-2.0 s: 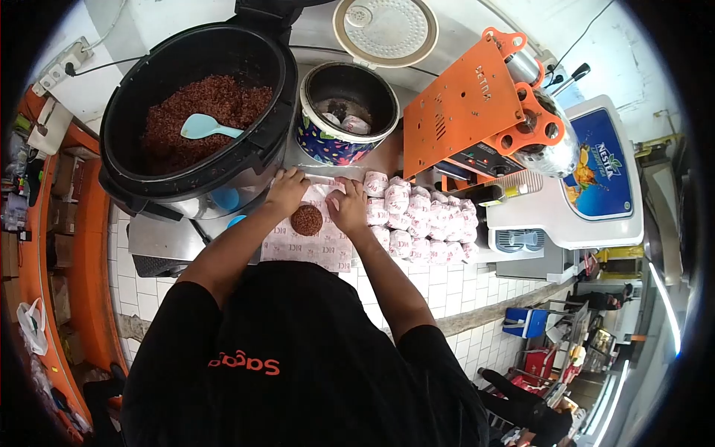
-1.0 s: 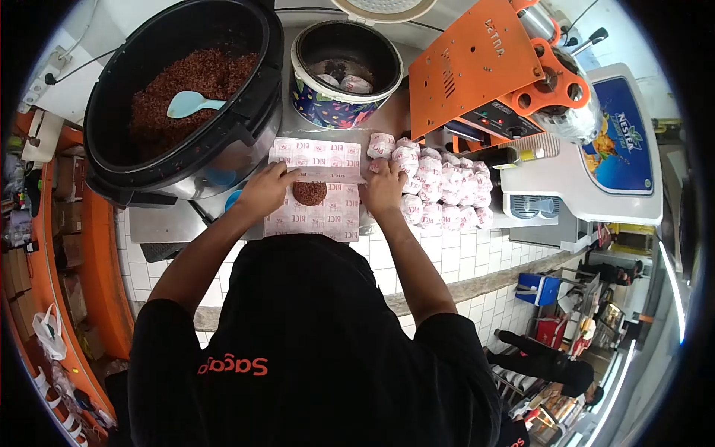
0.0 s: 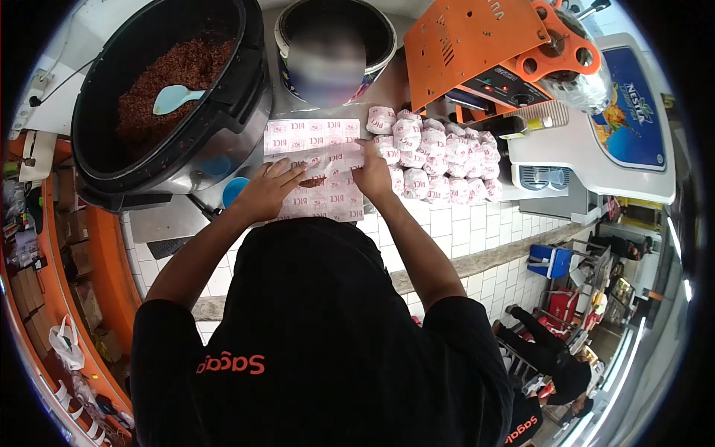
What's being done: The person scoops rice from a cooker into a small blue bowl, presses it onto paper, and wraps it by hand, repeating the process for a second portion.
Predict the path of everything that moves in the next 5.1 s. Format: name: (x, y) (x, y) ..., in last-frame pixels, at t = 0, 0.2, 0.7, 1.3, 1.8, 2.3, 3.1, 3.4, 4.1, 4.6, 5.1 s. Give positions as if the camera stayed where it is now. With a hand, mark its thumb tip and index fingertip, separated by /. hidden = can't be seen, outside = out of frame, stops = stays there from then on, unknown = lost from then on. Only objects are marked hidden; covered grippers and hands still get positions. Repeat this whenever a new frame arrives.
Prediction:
pink printed wrapping paper: (316, 177) (317, 179) (321, 181) (317, 168) (310, 173) (313, 180) (338, 176) (369, 180) (493, 193) (492, 178) (506, 178)
left hand: (283, 193)/(303, 173) (290, 198)/(306, 174) (307, 214)/(310, 179) (300, 171)/(301, 159) (288, 177)/(288, 164) (287, 202)/(287, 193) (314, 173)/(318, 168) (348, 183)/(362, 165) (387, 200)/(386, 171) (407, 203)/(405, 160) (316, 198)/(279, 182)
right hand: (357, 168)/(362, 141) (350, 172)/(368, 138) (350, 180)/(370, 161) (333, 163)/(336, 156) (335, 174)/(328, 163) (337, 177)/(336, 169) (333, 179)/(339, 168) (351, 181)/(386, 169) (495, 191)/(498, 194) (495, 174)/(498, 184) (489, 181)/(505, 184)

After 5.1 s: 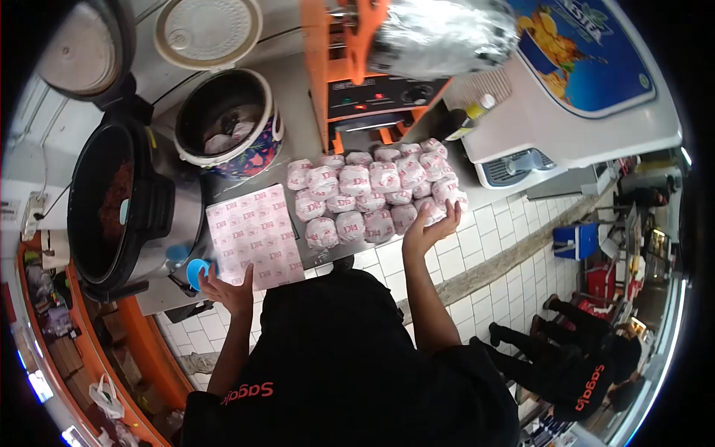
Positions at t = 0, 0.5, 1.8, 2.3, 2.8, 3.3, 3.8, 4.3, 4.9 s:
light blue rice paddle: (125, 210) (125, 213) (148, 229) (159, 212) (158, 224) (133, 198) (101, 213) (162, 231) (151, 229)
small blue bowl: (200, 274) (193, 277) (76, 305) (82, 294) (67, 285) (59, 263) (74, 245) (62, 257) (62, 261)
round red rice portion: hidden hidden hidden hidden hidden (86, 228) (70, 241) (60, 255) (60, 259)
left hand: (252, 267)/(211, 263) (205, 291)/(197, 288) (73, 321)/(74, 303) (82, 320)/(82, 300) (60, 302)/(65, 287) (48, 274)/(53, 260) (59, 254)/(67, 237) (50, 271)/(54, 252) (51, 276)/(53, 257)
right hand: (422, 204)/(448, 200) (100, 240)/(99, 235) (115, 239)/(116, 237) (117, 218)/(126, 215) (115, 238)/(125, 237) (87, 217)/(96, 222) (73, 245)/(71, 234) (122, 238)/(131, 233) (112, 238)/(122, 238)

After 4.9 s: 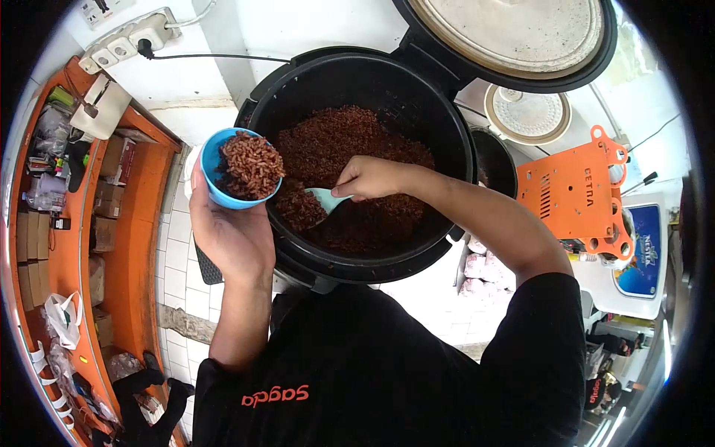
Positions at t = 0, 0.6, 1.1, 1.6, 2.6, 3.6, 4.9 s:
light blue rice paddle: (324, 199) (330, 147) (325, 136) (296, 154) (346, 150) (296, 157) (276, 158)
small blue bowl: (240, 169) (274, 164) (287, 156) (283, 164) (260, 162) (291, 170) (269, 175)
round red rice portion: (250, 165) (301, 142) (292, 151) (287, 188) (264, 159) (300, 191) hidden
left hand: (192, 177)/(218, 143) (259, 159)/(238, 138) (247, 141)/(266, 126) (241, 139)/(280, 132) (216, 150)/(235, 131) (242, 138)/(286, 131) (230, 147)/(243, 137)
right hand: (333, 195)/(340, 203) (372, 185)/(368, 186) (390, 184)/(381, 176) (344, 173)/(345, 184) (378, 163)/(378, 177) (340, 207)/(321, 180) (317, 213)/(301, 189)

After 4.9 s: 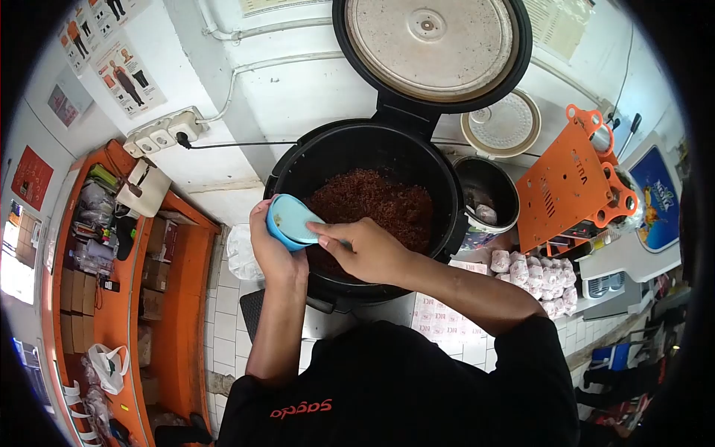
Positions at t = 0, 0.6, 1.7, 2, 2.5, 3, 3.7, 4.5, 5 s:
light blue rice paddle: (302, 222) (278, 229) (348, 209) (348, 209) (348, 209) (348, 209) (371, 211) (347, 238) (371, 255)
small blue bowl: (290, 223) (275, 223) (298, 224) (466, 275) (461, 294) (346, 350) (248, 306) (264, 272) (267, 271)
round red rice portion: hidden hidden (295, 221) (466, 275) (450, 296) stops
left hand: (261, 206)/(269, 199) (245, 224)/(253, 198) (262, 219)/(291, 199) (322, 259)/(301, 233) (321, 276)/(317, 261) (318, 339)/(353, 307) (210, 327)/(226, 290) (237, 292)/(239, 270) (242, 290)/(239, 267)
right hand: (324, 241)/(312, 229) (307, 243)/(293, 226) (347, 220)/(341, 193) (506, 264)/(461, 251) (447, 300)/(473, 286) (359, 238)/(363, 231) (371, 200)/(374, 201) (361, 236)/(353, 234) (372, 243)/(378, 246)

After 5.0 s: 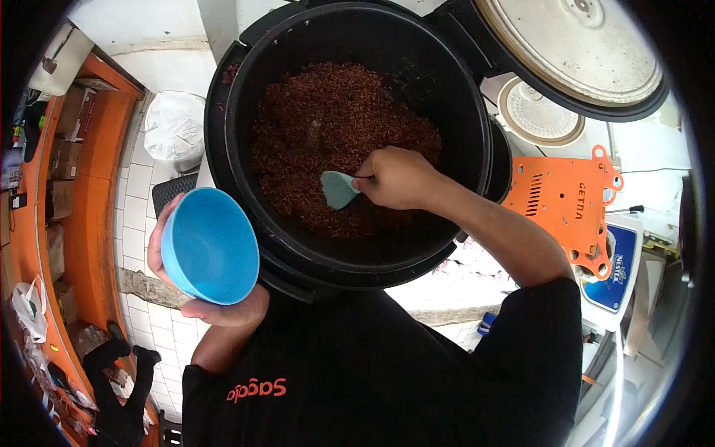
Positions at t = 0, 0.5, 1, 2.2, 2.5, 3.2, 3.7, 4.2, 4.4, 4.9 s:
light blue rice paddle: (344, 187) (323, 178) (361, 154) (391, 90) (328, 125) (316, 150) (350, 125) (359, 107) (390, 89) (335, 117)
small blue bowl: (210, 246) (210, 240) (250, 196) (311, 141) (224, 130) (224, 148) (307, 144) (293, 130) (299, 137) (264, 136)
scooped red rice portion: hidden (297, 191) (340, 132) (321, 140) (228, 126) (229, 146) (345, 129) (300, 123) (304, 129) (255, 137)
left hand: (176, 312)/(156, 223) (170, 305)/(152, 212) (192, 227)/(189, 154) (239, 129)/(296, 100) (136, 136)/(203, 87) (143, 156)/(198, 108) (280, 132)/(260, 86) (231, 107)/(284, 84) (234, 100)/(297, 92) (204, 101)/(272, 75)
right hand: (362, 185)/(365, 187) (328, 181)/(331, 187) (390, 153)/(394, 177) (467, 189)/(459, 158) (364, 140)/(364, 137) (348, 157)/(346, 171) (416, 215)/(407, 196) (439, 198)/(435, 176) (463, 163)/(455, 107) (436, 174)/(417, 121)

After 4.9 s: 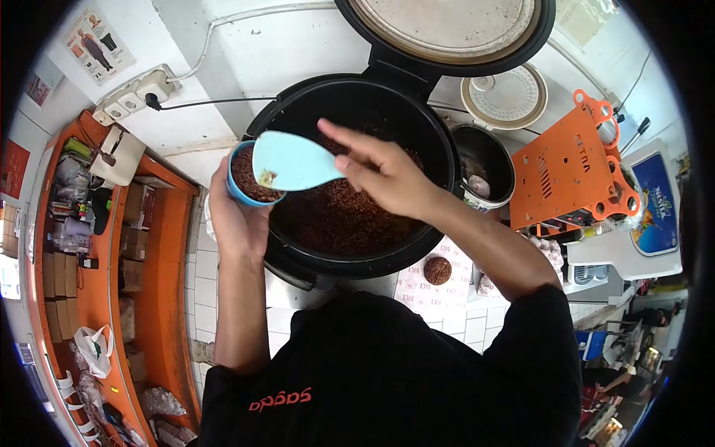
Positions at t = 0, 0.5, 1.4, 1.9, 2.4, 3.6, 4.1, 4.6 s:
light blue rice paddle: (306, 163) (297, 168) (296, 181) (313, 149) (305, 185) (280, 203) (302, 150) (291, 155)
small blue bowl: (255, 175) (237, 176) (273, 173) (273, 177) (286, 186) (249, 168) (255, 176) (259, 169)
scooped red rice portion: (250, 177) (239, 172) (260, 174) (273, 175) (283, 197) (254, 164) (255, 176) (259, 168)
left hand: (222, 163)/(251, 146) (197, 171)/(217, 155) (257, 159)/(258, 147) (229, 159)/(270, 151) (251, 161)/(282, 155) (219, 163)/(232, 139) (218, 175)/(233, 145) (221, 157)/(244, 138)
right hand: (338, 163)/(320, 141) (309, 171)/(315, 167) (316, 227)/(314, 216) (341, 175)/(320, 142) (329, 203)/(310, 178) (308, 224)/(286, 191) (325, 168)/(313, 144) (318, 167)/(298, 159)

